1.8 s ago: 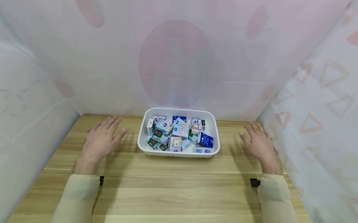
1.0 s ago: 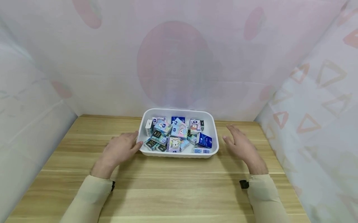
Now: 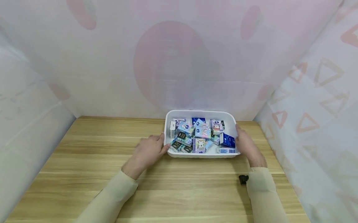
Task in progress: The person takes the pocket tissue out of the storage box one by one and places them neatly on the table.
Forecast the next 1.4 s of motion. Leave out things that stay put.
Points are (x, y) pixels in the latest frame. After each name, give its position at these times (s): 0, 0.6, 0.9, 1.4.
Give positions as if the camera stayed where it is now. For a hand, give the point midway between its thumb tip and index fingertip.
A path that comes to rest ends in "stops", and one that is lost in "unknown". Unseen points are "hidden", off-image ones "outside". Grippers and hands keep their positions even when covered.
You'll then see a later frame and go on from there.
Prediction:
left hand: (161, 139) (162, 136) (166, 131) (171, 128)

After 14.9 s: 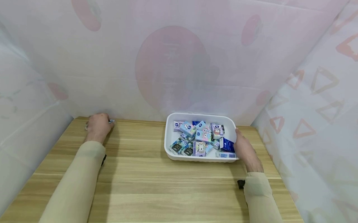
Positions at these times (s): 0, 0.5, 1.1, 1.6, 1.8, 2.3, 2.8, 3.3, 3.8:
left hand: (107, 124) (108, 124) (107, 125) (108, 123) (112, 122) (129, 119) (151, 121) (170, 129) (184, 138)

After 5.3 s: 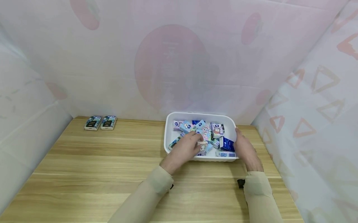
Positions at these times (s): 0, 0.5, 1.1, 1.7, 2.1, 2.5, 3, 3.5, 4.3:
lilac cartoon tissue pack: (201, 147) (190, 134) (169, 123) (147, 121) (135, 122) (126, 123) (119, 125) (120, 124) (123, 121)
left hand: (197, 143) (186, 132) (164, 119) (143, 117) (131, 117) (121, 118) (114, 121) (115, 120) (120, 123)

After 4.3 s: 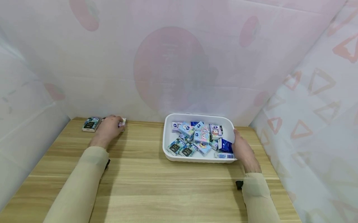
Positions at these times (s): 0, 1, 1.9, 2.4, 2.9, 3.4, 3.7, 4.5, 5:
teal and black tissue pack: (176, 146) (176, 146) (176, 146) (178, 147) (180, 147) (181, 145) (182, 142) (178, 131) (164, 122)
left hand: (119, 125) (144, 126) (172, 140) (175, 149) (176, 151) (176, 147) (177, 143) (173, 128) (159, 119)

